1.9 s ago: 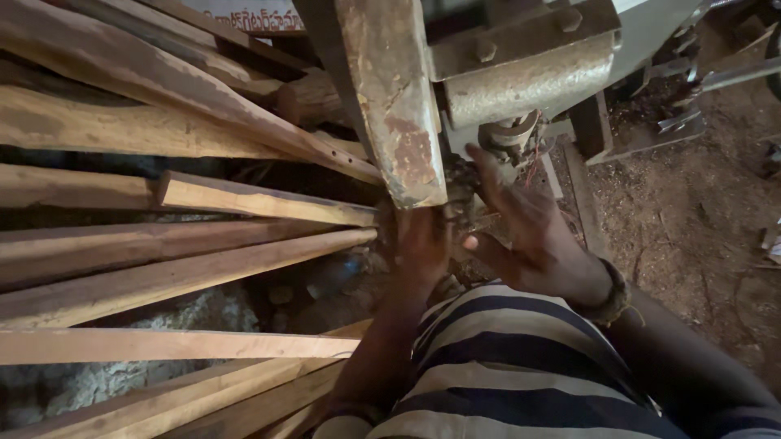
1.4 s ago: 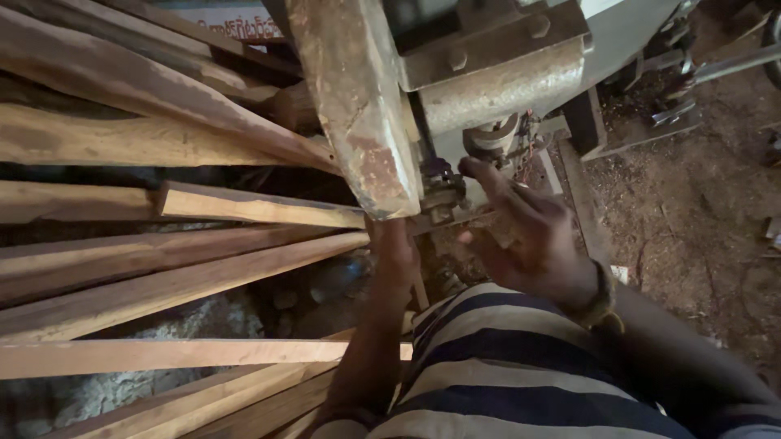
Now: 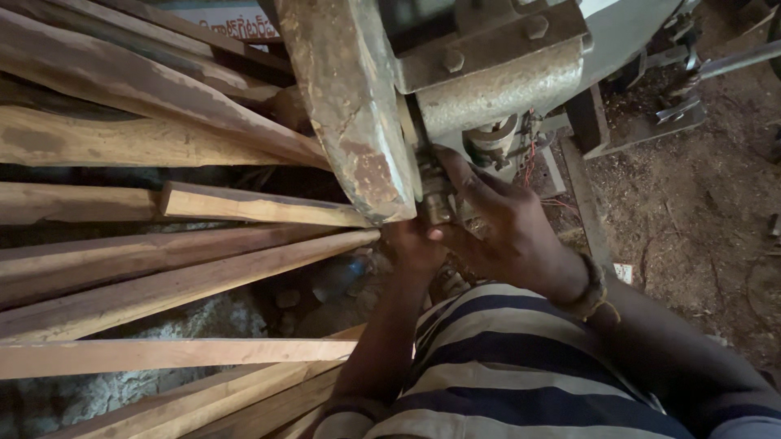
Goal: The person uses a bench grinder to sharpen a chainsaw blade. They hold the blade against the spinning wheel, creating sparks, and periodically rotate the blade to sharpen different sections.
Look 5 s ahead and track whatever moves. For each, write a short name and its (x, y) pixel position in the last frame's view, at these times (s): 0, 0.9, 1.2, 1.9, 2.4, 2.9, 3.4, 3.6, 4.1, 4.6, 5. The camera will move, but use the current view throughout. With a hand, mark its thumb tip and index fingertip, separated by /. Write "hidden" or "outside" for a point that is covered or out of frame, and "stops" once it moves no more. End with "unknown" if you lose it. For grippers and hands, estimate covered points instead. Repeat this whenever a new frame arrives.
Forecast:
saw chain on round metal sprocket: (434, 180) (433, 182) (433, 179) (427, 178) (432, 178) (432, 180) (439, 192) (449, 193) (443, 189) (444, 192) (442, 184)
left hand: (436, 203)/(415, 182) (444, 202)/(414, 176) (441, 198)/(417, 170) (429, 193)/(418, 169) (437, 203)/(417, 177) (437, 205)/(416, 177) (442, 214)/(413, 179) (453, 214)/(423, 180) (404, 203)/(391, 179) (427, 207)/(420, 180) (434, 205)/(432, 186)
right hand: (431, 226)/(448, 154) (437, 227)/(448, 144) (436, 232)/(454, 142) (426, 228)/(438, 141) (433, 236)/(439, 145) (432, 234)/(436, 149) (450, 239)/(455, 165) (443, 251)/(473, 166) (457, 236)/(476, 160) (445, 243)/(468, 164) (431, 233)/(457, 153)

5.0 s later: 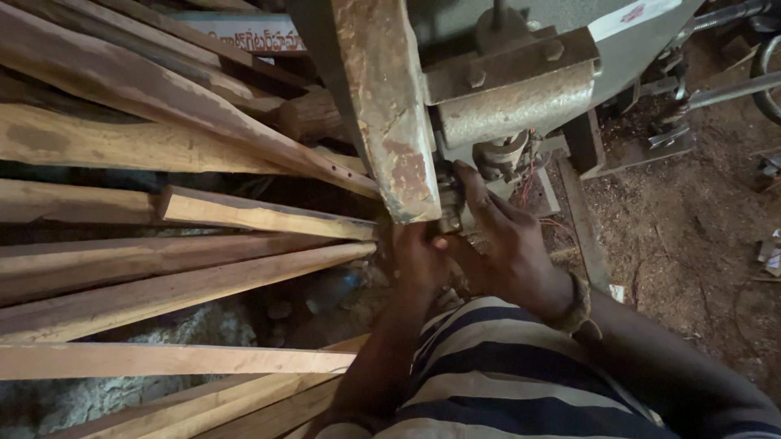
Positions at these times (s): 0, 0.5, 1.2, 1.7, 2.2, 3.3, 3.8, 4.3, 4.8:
saw chain on round metal sprocket: (448, 193) (441, 187) (445, 191) (455, 190) (447, 218) (454, 181) (449, 180) (446, 180) (450, 185)
left hand: (438, 214)/(436, 196) (437, 214)/(428, 194) (441, 213)/(432, 190) (436, 210)/(429, 184) (418, 189)/(438, 169) (411, 191)/(431, 157) (422, 191)/(430, 154) (427, 197)/(428, 163) (416, 191)/(437, 163)
right hand: (438, 239)/(467, 162) (446, 235)/(460, 157) (428, 251)/(470, 157) (430, 241)/(453, 171) (436, 242)/(444, 204) (459, 244)/(512, 153) (451, 241)/(488, 143) (451, 238)/(468, 152) (447, 241)/(473, 154)

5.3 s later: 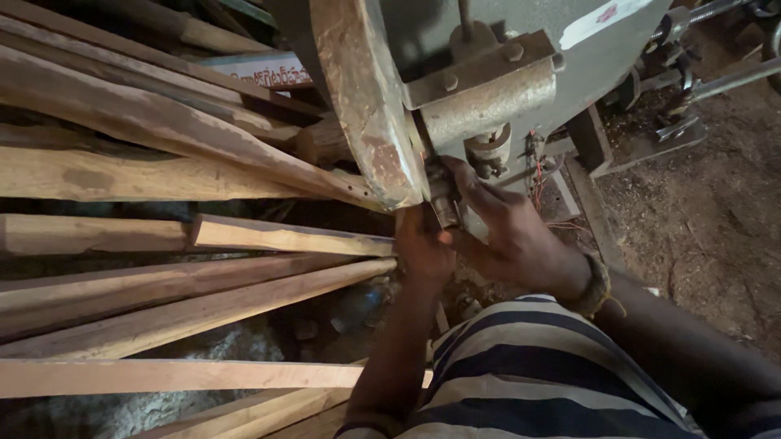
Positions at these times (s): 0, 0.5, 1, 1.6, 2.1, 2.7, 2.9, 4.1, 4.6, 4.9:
saw chain on round metal sprocket: (439, 185) (441, 184) (440, 184) (442, 193) (446, 200) (444, 199) (443, 198) (437, 189) stops
left hand: (422, 199)/(425, 174) (436, 207)/(428, 179) (417, 195)/(432, 175) (407, 200)/(422, 179) (456, 231)/(422, 195) (411, 217)/(426, 192) (438, 229)/(430, 199) (459, 222)/(428, 197) (458, 223)/(430, 196) (461, 223)/(434, 196)
right hand: (440, 236)/(449, 152) (442, 235)/(454, 159) (431, 234)/(442, 151) (443, 243)/(450, 167) (465, 236)/(482, 169) (452, 244)/(470, 171) (452, 244)/(472, 174) (431, 237)/(450, 160) (431, 245)/(439, 158) (425, 241)/(438, 154)

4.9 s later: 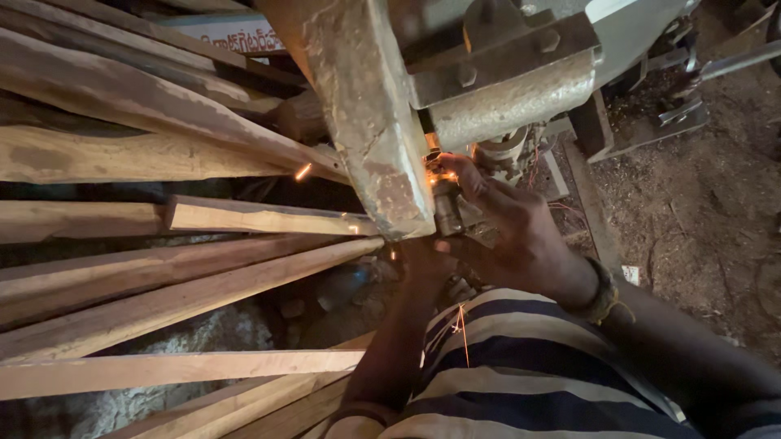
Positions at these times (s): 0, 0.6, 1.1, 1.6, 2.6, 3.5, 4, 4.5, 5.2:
left hand: (464, 220)/(437, 189) (462, 217)/(435, 186) (459, 211)/(430, 181) (455, 207)/(427, 177) (458, 232)/(435, 197) (419, 222)/(418, 201) (438, 214)/(421, 189) (443, 216)/(413, 184) (454, 219)/(432, 186)
right hand: (432, 250)/(455, 160) (442, 238)/(478, 154) (445, 247)/(455, 159) (445, 249)/(453, 163) (451, 263)/(471, 182) (456, 265)/(475, 184) (452, 245)/(471, 172) (446, 250)/(459, 161) (447, 259)/(450, 167)

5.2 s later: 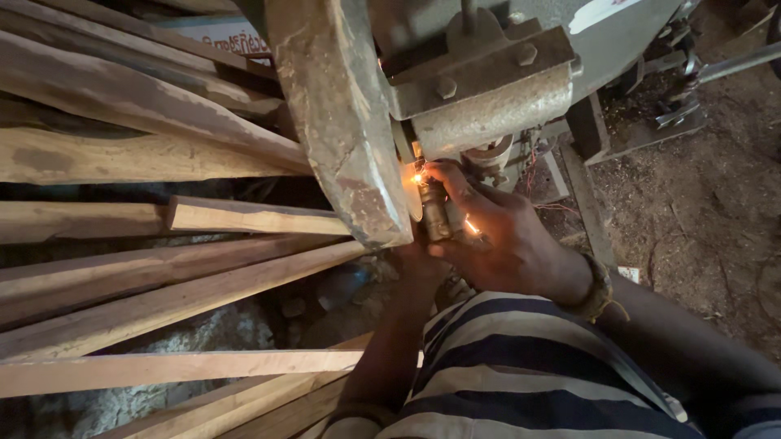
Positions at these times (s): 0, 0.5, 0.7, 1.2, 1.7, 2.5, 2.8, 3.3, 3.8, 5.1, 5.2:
saw chain on round metal sprocket: (431, 191) (429, 194) (435, 186) (419, 173) (426, 174) (448, 174) (438, 183) (405, 193) (413, 206) (479, 186) (486, 184)
left hand: (446, 217)/(424, 185) (442, 215)/(428, 184) (440, 211)/(425, 179) (397, 181)/(419, 146) (400, 190)/(431, 164) (411, 190)/(424, 162) (413, 199)/(417, 166) (370, 210)/(379, 181) (381, 223)/(379, 188) (447, 197)/(455, 184) (444, 203)/(459, 183)
right hand: (435, 255)/(437, 164) (427, 250)/(442, 165) (426, 239)/(447, 169) (436, 226)/(448, 201) (443, 233)/(444, 188) (627, 211)/(621, 192) (642, 206)/(633, 190) (630, 197)/(622, 180) (634, 214)/(630, 189) (513, 225)/(497, 212) (530, 229)/(524, 222)

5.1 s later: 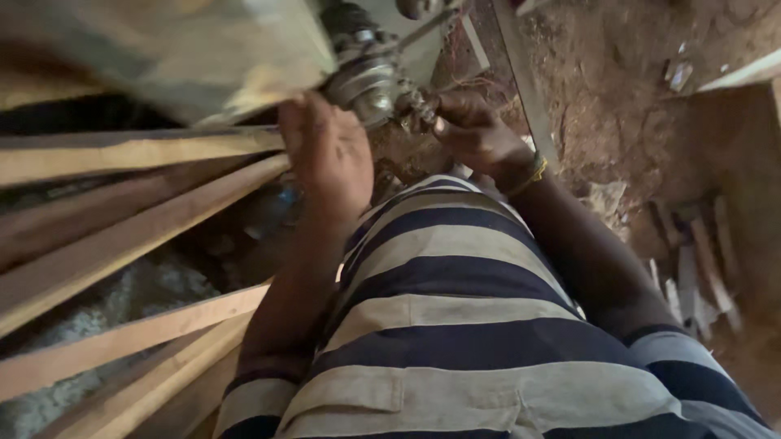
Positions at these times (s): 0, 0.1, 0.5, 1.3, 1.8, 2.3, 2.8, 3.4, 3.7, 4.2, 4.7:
saw chain on round metal sprocket: (384, 88) (386, 84) (358, 82) (354, 81) (359, 81) (356, 82) (359, 85) (366, 90) stops
left hand: (345, 107)/(350, 88) (334, 117)/(346, 86) (264, 105)/(285, 65) (271, 108)/(291, 64) (279, 111)/(293, 63) (275, 112)/(287, 60) (276, 116)/(285, 71) (281, 116)/(303, 72) (276, 120)/(290, 76) (275, 120)/(281, 73) (273, 118)/(281, 71)
right hand: (433, 132)/(413, 119) (450, 135)/(440, 127) (468, 134)/(450, 110) (446, 119)/(435, 118) (457, 123)/(446, 118) (448, 121)/(432, 123) (462, 130)/(450, 125) (458, 132)/(451, 120) (458, 132)/(448, 127) (460, 131)/(453, 128) (467, 135)/(462, 131)

